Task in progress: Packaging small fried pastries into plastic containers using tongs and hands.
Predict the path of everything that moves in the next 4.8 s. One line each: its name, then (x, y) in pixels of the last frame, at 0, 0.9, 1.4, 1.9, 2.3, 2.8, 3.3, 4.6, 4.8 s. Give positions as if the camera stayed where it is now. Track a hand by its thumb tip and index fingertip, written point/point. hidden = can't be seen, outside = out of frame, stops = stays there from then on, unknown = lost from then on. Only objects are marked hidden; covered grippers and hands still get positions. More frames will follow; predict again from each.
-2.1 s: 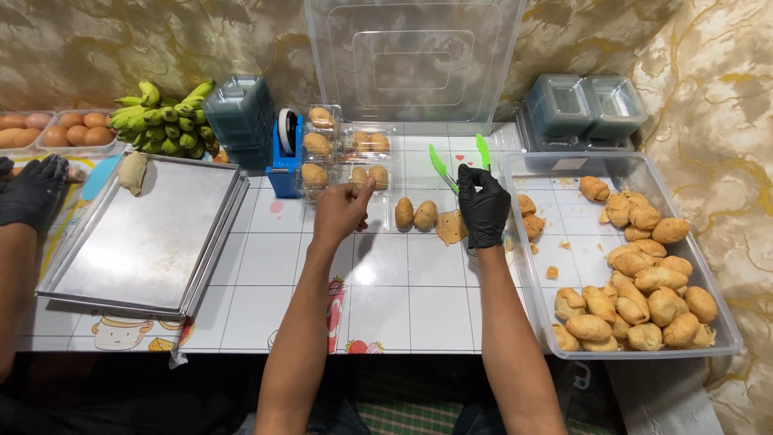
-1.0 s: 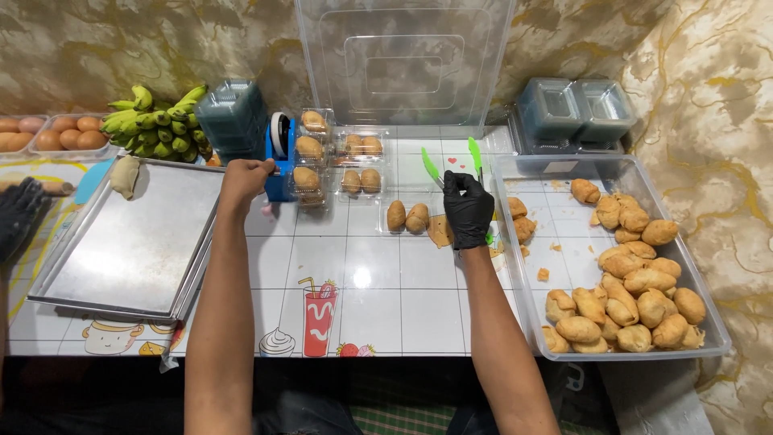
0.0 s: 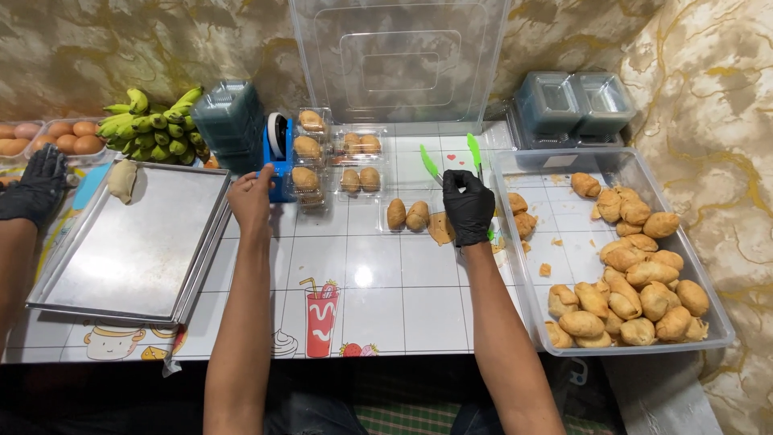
left hand: (271, 168)/(274, 185) (273, 171)/(274, 187) (273, 185)/(276, 190) (275, 186)/(279, 189) (275, 187)/(277, 188) (276, 197)/(277, 198) (341, 180)/(352, 176) (385, 190)/(384, 166) (387, 191)/(378, 160)
right hand: (448, 175)/(452, 174) (448, 175)/(453, 174) (447, 176)/(453, 176) (449, 176)/(455, 175) (450, 175)/(455, 174) (449, 176)/(454, 176) (429, 181)/(430, 170) (423, 186)/(424, 179) (428, 182)/(429, 176)

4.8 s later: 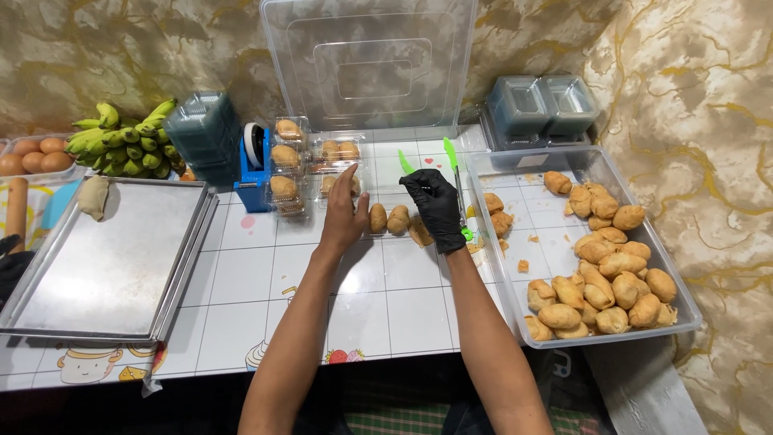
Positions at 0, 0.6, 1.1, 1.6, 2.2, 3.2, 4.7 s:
clear clamshell container with two pastries: (388, 219) (389, 218) (389, 224) (383, 225) (366, 208) (371, 213) (371, 215)
left hand: (366, 195)/(356, 165) (376, 203)/(375, 211) (395, 237)/(380, 210) (392, 237)/(376, 219) (377, 205)/(359, 192) (381, 211)/(363, 190) (385, 215)/(363, 193)
right hand: (406, 185)/(407, 179) (425, 175)/(428, 173) (406, 193)/(411, 188) (410, 189)/(412, 186) (400, 212)/(395, 209) (398, 214)/(395, 211) (396, 217)/(396, 219)

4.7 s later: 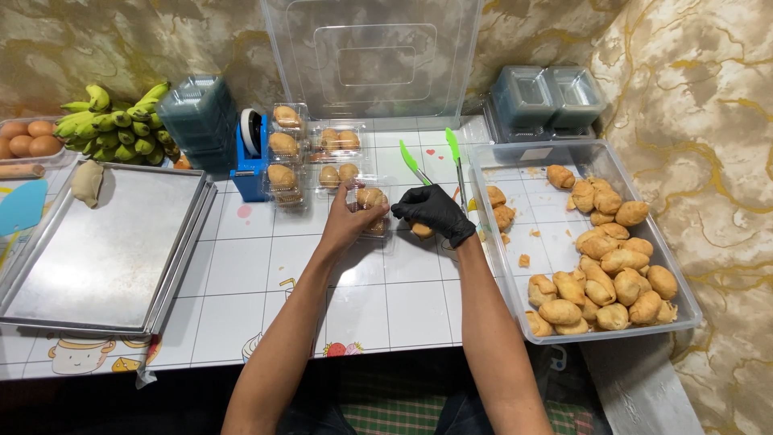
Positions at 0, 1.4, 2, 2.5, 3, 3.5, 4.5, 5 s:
left hand: (387, 207)/(364, 185) (377, 199)/(350, 177) (380, 199)/(353, 177) (381, 200)/(350, 177) (378, 198)/(352, 177) (375, 196)/(350, 178) (380, 203)/(354, 178) (384, 207)/(361, 178)
right hand: (398, 210)/(397, 212) (397, 199)/(397, 194) (392, 200)/(395, 197) (395, 201)/(390, 199) (394, 203)/(390, 202) (397, 202)/(389, 204) (392, 204)/(390, 207) (392, 201)/(395, 211)

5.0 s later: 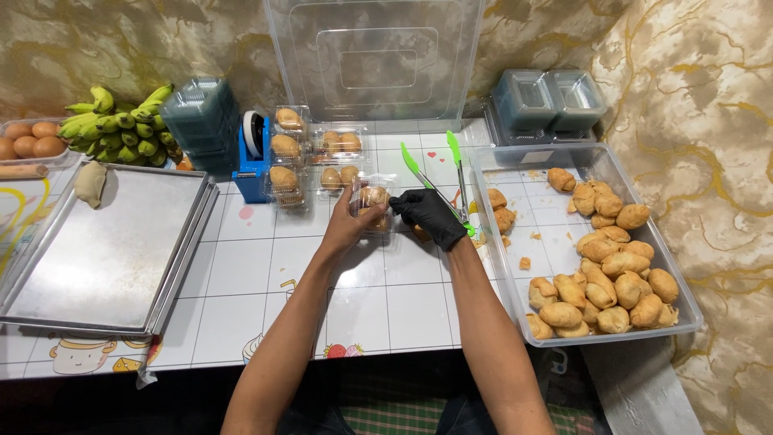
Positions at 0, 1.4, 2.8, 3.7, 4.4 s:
clear clamshell container with two pastries: (373, 205) (363, 229) (341, 213) stops
left hand: (384, 209)/(362, 180) (368, 228)/(351, 211) (220, 181)/(225, 211) (218, 182)/(223, 210) (236, 187)/(231, 189)
right hand: (392, 203)/(396, 213) (400, 220)/(396, 221) (375, 217)/(372, 225) (375, 209)/(377, 223) (403, 182)/(403, 188)

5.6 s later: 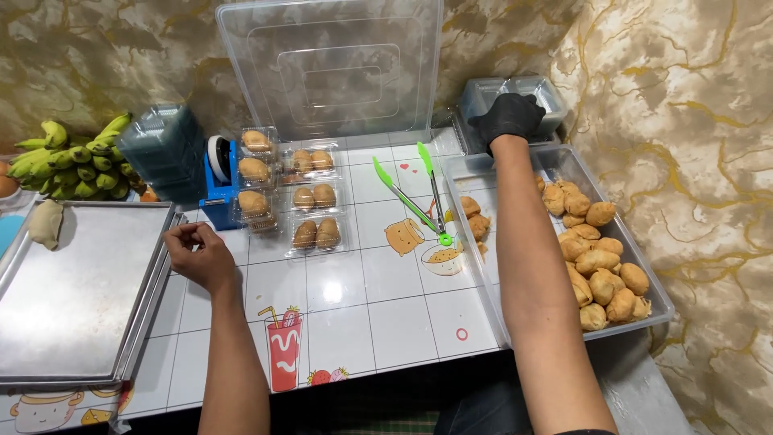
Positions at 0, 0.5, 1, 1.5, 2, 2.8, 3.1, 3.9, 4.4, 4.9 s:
small stack of empty clamshell containers: (513, 97) (512, 96) (513, 41) (398, 146) (360, 218) (367, 168) (307, 212) (345, 220) (347, 219) (337, 216)
left hand: (200, 226)/(198, 230) (199, 227)/(198, 229) (196, 222)/(195, 227) (342, 233)/(321, 215) (381, 275)/(362, 209) (346, 225)/(327, 192) (328, 224)/(347, 210) (369, 260)/(343, 201) (366, 260)/(344, 202) (354, 254)/(335, 199)
right hand: (471, 122)/(501, 112) (484, 113)/(500, 110) (525, 52)/(528, 48) (412, 80)/(413, 75) (362, 158)/(363, 132) (404, 177)/(406, 164) (333, 259)/(321, 226) (348, 215)/(353, 181) (352, 210)/(355, 180) (380, 187)/(378, 176)

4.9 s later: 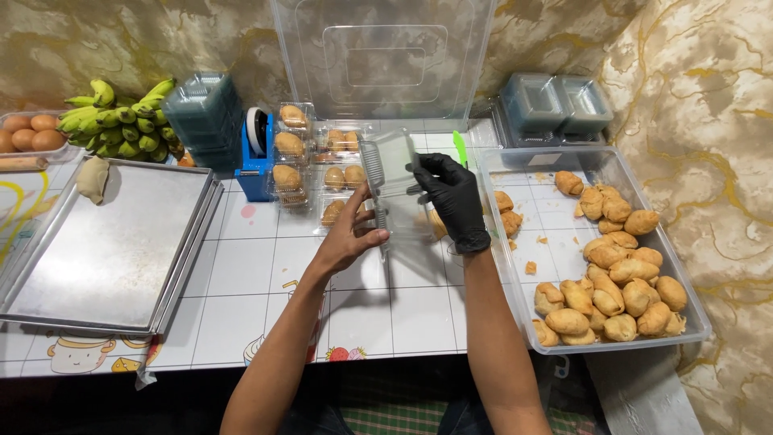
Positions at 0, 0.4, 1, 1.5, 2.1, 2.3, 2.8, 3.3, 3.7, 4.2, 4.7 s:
small stack of empty clamshell containers: (376, 196) (374, 194) (361, 181) (370, 170) (551, 79) (567, 89) (563, 91) stops
single empty clear clamshell container: (405, 193) (419, 194) (418, 221) (423, 230) (423, 230) (423, 230) (423, 230) (423, 230) (425, 228) (389, 192) (339, 209)
left hand: (386, 237)/(369, 180) (382, 235)/(364, 176) (381, 233)/(355, 166) (392, 229)/(346, 162) (381, 215)/(342, 175) (382, 215)/(348, 179) (376, 211)/(348, 182) (375, 211)/(354, 190) (375, 209)/(360, 195) (416, 249)/(375, 178) (389, 226)/(364, 174)
right hand: (418, 171)/(416, 161) (442, 167)/(445, 161) (441, 193)/(453, 187) (383, 194)/(383, 194) (562, 84)/(544, 98) (582, 91)/(565, 106) (559, 116)/(575, 115) (414, 165)/(412, 147) (422, 188)/(423, 177) (390, 170)/(384, 142) (366, 205)/(363, 145)

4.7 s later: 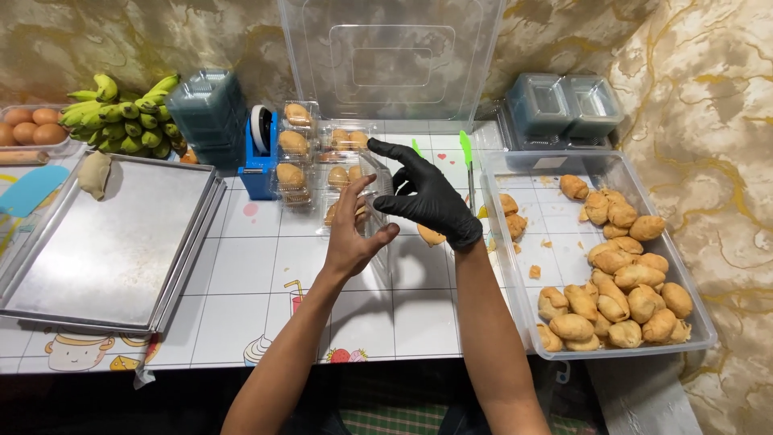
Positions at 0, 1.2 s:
single empty clear clamshell container: (377, 217) (392, 211)
right hand: (374, 207)/(372, 146) (384, 211)/(387, 159)

